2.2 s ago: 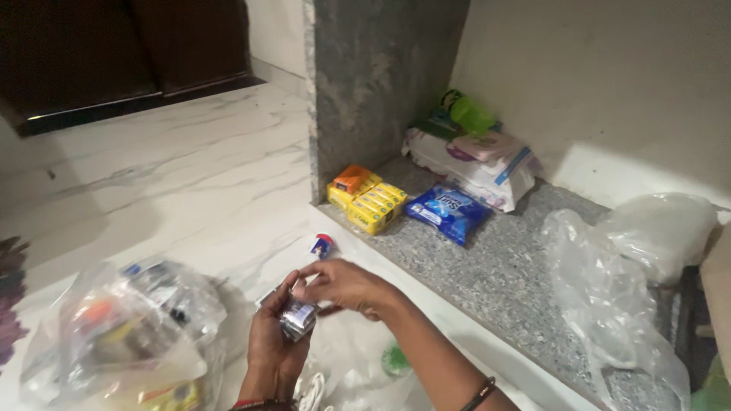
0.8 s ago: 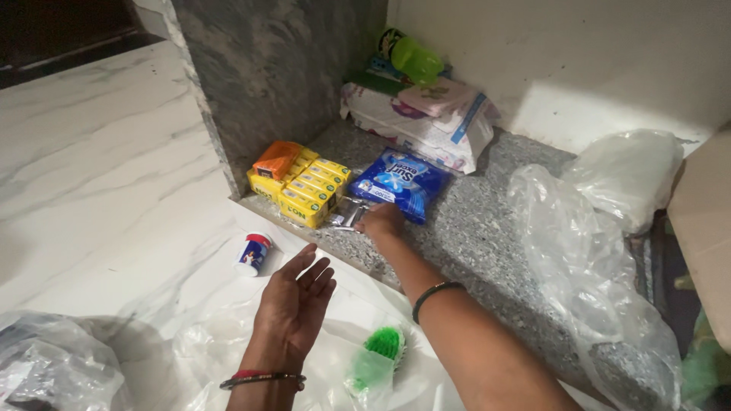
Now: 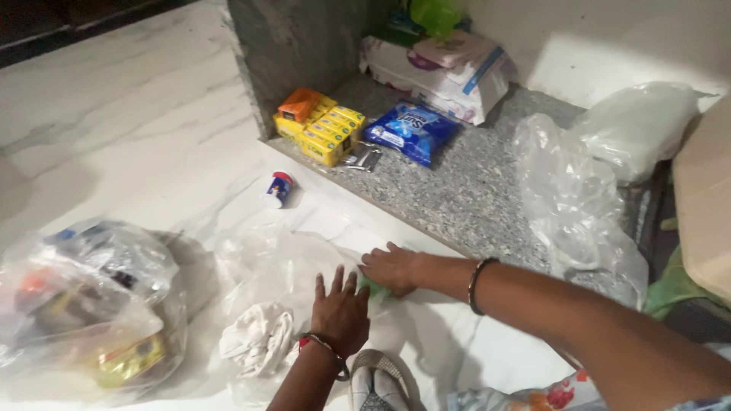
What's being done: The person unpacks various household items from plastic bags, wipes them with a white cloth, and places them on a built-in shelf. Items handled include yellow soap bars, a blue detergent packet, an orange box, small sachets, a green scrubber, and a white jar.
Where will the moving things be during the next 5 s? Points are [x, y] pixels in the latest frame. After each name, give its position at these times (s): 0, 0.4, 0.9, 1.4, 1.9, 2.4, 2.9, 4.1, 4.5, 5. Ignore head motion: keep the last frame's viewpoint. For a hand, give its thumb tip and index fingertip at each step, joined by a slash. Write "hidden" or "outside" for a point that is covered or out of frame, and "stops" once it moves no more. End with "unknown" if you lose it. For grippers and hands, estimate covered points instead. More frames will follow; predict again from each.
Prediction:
green scrub brush: [372, 285] [346, 200] [260, 241] [287, 209] [409, 163] [387, 155] [385, 172] stops
small white jar with red rim and blue label: [280, 188] [280, 188] [280, 188] [280, 188] [280, 188] [280, 188] [275, 184] [160, 316] [198, 322] [218, 308]
white cloth: [258, 339] [258, 339] [258, 339] [258, 339] [258, 339] [258, 339] [258, 339] [208, 361] [231, 319] [210, 337]
left hand: [364, 317]/[364, 285] [271, 265]/[275, 255] [226, 223]/[153, 209] [338, 222]/[294, 207] [358, 214]/[351, 208] [322, 202]/[319, 203] [218, 220]/[234, 220] [132, 295]/[151, 295] [171, 302]/[181, 304] [173, 301]/[204, 299]
right hand: [395, 293]/[362, 267] [330, 213]/[342, 195] [229, 231]/[203, 249] [286, 184]/[278, 207] [394, 175]/[421, 153] [357, 181]/[360, 154] [272, 213]/[269, 184] [239, 368]/[221, 329] [251, 312]/[241, 295] [198, 285]/[212, 285]

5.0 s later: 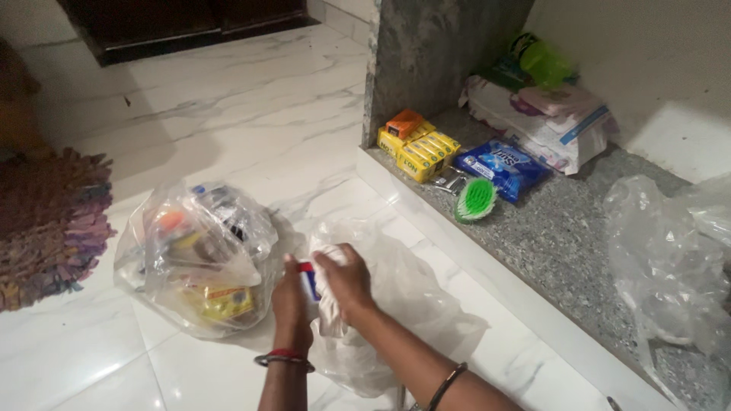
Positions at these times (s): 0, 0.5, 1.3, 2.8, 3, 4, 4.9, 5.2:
small white jar with red rim and blue label: [308, 281] [282, 260] [302, 250] [285, 248] [291, 248] [529, 205] [520, 213] [520, 213]
white cloth: [330, 292] [338, 264] [328, 215] [324, 313] [343, 307] stops
left hand: [285, 262]/[304, 268] [267, 245]/[287, 246] [304, 261]/[289, 236] [314, 247]/[283, 237] [320, 248]/[286, 240] [466, 257]/[458, 220] [300, 221]/[286, 202] [286, 197]/[277, 180]
right hand: [316, 251]/[322, 255] [333, 222]/[330, 224] [312, 214]/[323, 201] [324, 316]/[313, 289] [328, 282]/[318, 259] [511, 208]/[540, 195] [318, 270]/[312, 232] [318, 247]/[309, 213]

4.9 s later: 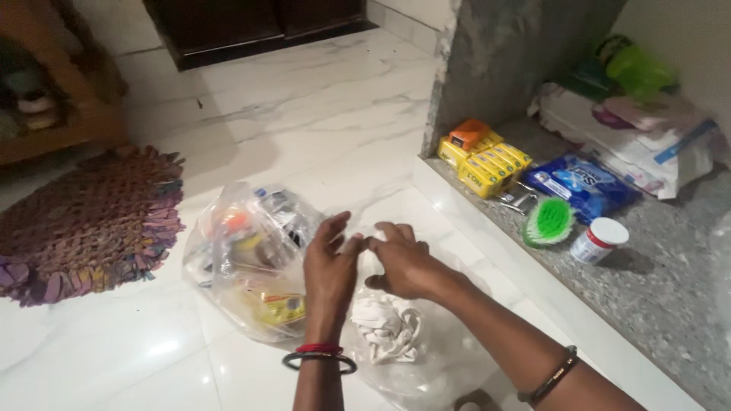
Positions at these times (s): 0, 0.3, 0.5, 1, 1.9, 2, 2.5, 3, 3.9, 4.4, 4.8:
long strip of white and silver Dove sachets: hidden hidden hidden hidden hidden hidden [489, 160] [427, 232] [403, 248] [412, 243] [452, 222]
left hand: [360, 234]/[346, 213] [348, 209]/[339, 190] [430, 128]/[416, 100] unknown
right hand: [372, 284]/[367, 243] [376, 262]/[368, 226] [440, 174]/[436, 133] unknown

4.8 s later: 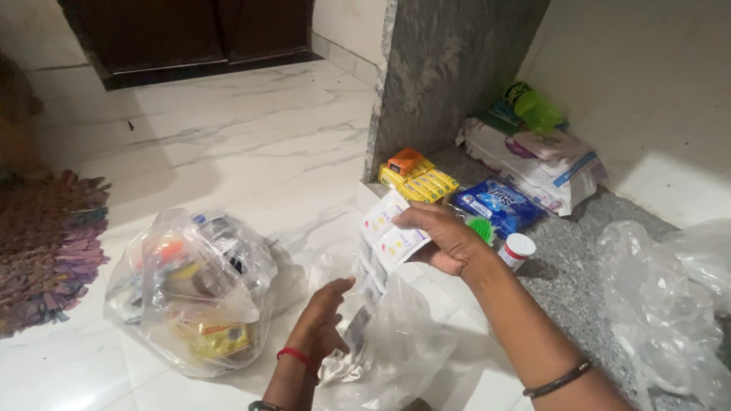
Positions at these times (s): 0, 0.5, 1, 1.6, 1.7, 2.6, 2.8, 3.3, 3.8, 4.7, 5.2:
long strip of white and silver Dove sachets: [391, 236] [379, 260] [373, 273] [367, 267] [369, 259] [362, 245] [367, 257] [369, 259] [349, 243] [350, 233] [328, 280]
left hand: [348, 276]/[342, 280] [378, 257]/[361, 237] [371, 250]/[375, 249] [368, 249]/[371, 231] [365, 246]/[366, 230] [320, 211]/[348, 222] [353, 232]/[364, 234] [319, 211]/[363, 229] [342, 222]/[328, 197] [331, 226]/[334, 207] [328, 283]/[304, 247]
right hand: [400, 220]/[391, 215] [392, 237]/[384, 201] [379, 227]/[368, 195] [396, 217]/[400, 164] [397, 216]/[418, 153] [374, 224]/[367, 202] [376, 218]/[371, 199] [378, 222]/[378, 209] [361, 241]/[350, 221] [372, 227]/[365, 197] [368, 288]/[355, 270]

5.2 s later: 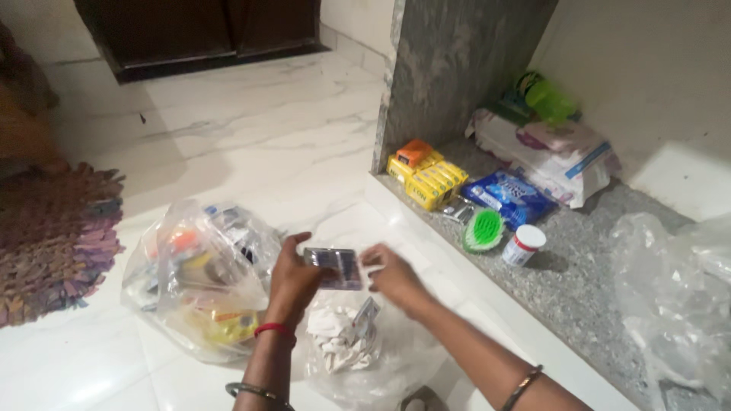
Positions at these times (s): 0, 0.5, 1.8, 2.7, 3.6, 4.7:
white cloth: [343, 336] [329, 325] [351, 259] [321, 262] [361, 346] [361, 346]
long strip of white and silver Dove sachets: [333, 268] [298, 268] [333, 280] [310, 272] [310, 284] [312, 304]
left hand: [334, 272]/[309, 237] [287, 254]/[289, 252] [320, 242]/[330, 242] [286, 249]/[299, 246] [291, 265]/[297, 264] [298, 293]/[306, 287]
right hand: [373, 277]/[360, 259] [333, 333]/[336, 319] [353, 254]/[362, 219] [338, 269]/[322, 243] [353, 361]/[344, 350] [379, 304]/[389, 281]

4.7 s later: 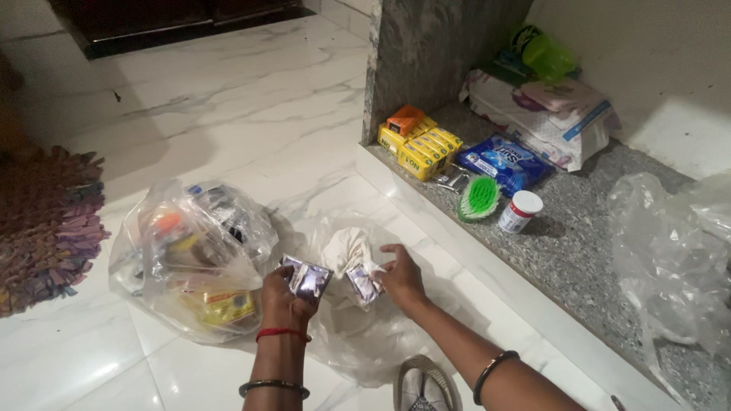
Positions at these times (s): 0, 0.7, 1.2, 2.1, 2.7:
long strip of white and silver Dove sachets: [306, 277] [337, 275] [338, 273] [343, 277] [349, 252]
short piece of Dove sachets: [363, 283] [341, 248] [355, 251] [337, 258] [344, 231]
left hand: [291, 267]/[299, 261] [307, 248]/[332, 247] [314, 242]/[338, 245] [318, 240]/[335, 248] [316, 215]/[342, 229]
right hand: [373, 275]/[383, 251] [345, 240]/[350, 219] [354, 231]/[348, 229] [338, 251]/[339, 252] [349, 241]/[345, 238]

